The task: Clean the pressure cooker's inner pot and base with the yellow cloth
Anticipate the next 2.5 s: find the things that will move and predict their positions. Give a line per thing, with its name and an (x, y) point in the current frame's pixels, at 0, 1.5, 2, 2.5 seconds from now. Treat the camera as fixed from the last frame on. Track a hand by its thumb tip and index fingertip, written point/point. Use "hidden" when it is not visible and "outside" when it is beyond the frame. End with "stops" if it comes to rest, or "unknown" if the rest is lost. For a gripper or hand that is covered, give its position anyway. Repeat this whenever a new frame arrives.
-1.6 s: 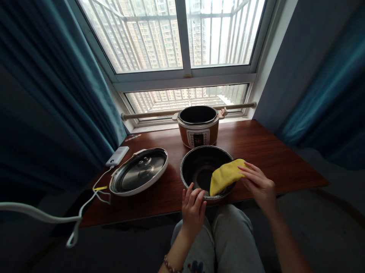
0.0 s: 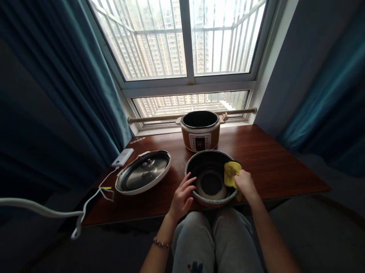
yellow cloth: (231, 174) (219, 159) (232, 169) (229, 174)
left hand: (194, 199)/(198, 191) (218, 204)/(218, 202) (197, 192)/(183, 178) (194, 191)/(183, 176)
right hand: (237, 177)/(237, 177) (227, 158)/(225, 158) (238, 172)/(237, 173) (235, 177)/(234, 178)

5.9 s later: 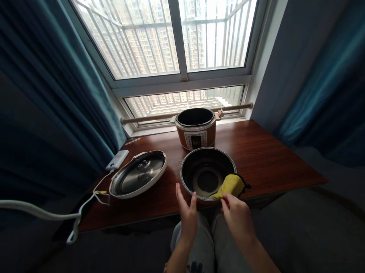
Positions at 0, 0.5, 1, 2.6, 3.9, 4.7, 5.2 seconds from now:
yellow cloth: (230, 186) (211, 200) (195, 197) (206, 156) (184, 187) (188, 194) (192, 157)
left hand: (192, 192)/(178, 184) (195, 199)/(188, 185) (226, 203)/(225, 188) (205, 154)/(202, 148) (195, 188)/(198, 188) (200, 194)/(198, 195) (203, 164)/(203, 159)
right hand: (225, 200)/(220, 197) (221, 179)/(218, 174) (233, 173)/(235, 165) stops

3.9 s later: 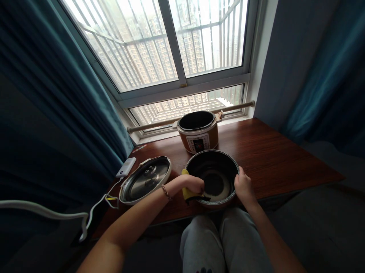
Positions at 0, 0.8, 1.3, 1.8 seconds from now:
yellow cloth: (188, 191) (192, 199) (195, 161) (186, 189)
left hand: (199, 192)/(202, 192) (205, 198)/(202, 199) (206, 167)/(206, 162) (210, 183)/(209, 182)

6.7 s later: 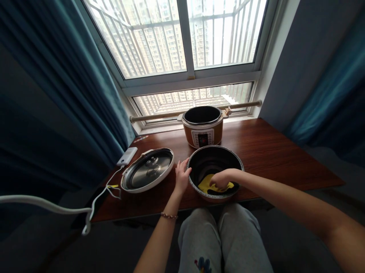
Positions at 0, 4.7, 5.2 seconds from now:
left hand: (190, 168)/(190, 159) (206, 189)/(208, 181) (204, 189)/(208, 186)
right hand: (218, 184)/(211, 186) (232, 175)/(226, 177) (221, 176)/(215, 176)

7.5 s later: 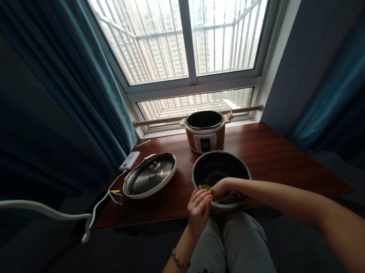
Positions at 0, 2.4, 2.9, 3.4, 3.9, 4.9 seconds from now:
yellow cloth: (216, 194) hidden (241, 198) (255, 190) (257, 188) (254, 168)
pressure cooker inner pot: (221, 180) (221, 180) (211, 181) (229, 179) (232, 179) (226, 174)
left hand: (208, 201)/(214, 197) (253, 186)/(250, 191) (224, 176)/(220, 189) (214, 180)/(210, 192) (213, 182)/(210, 194) (214, 180)/(213, 191)

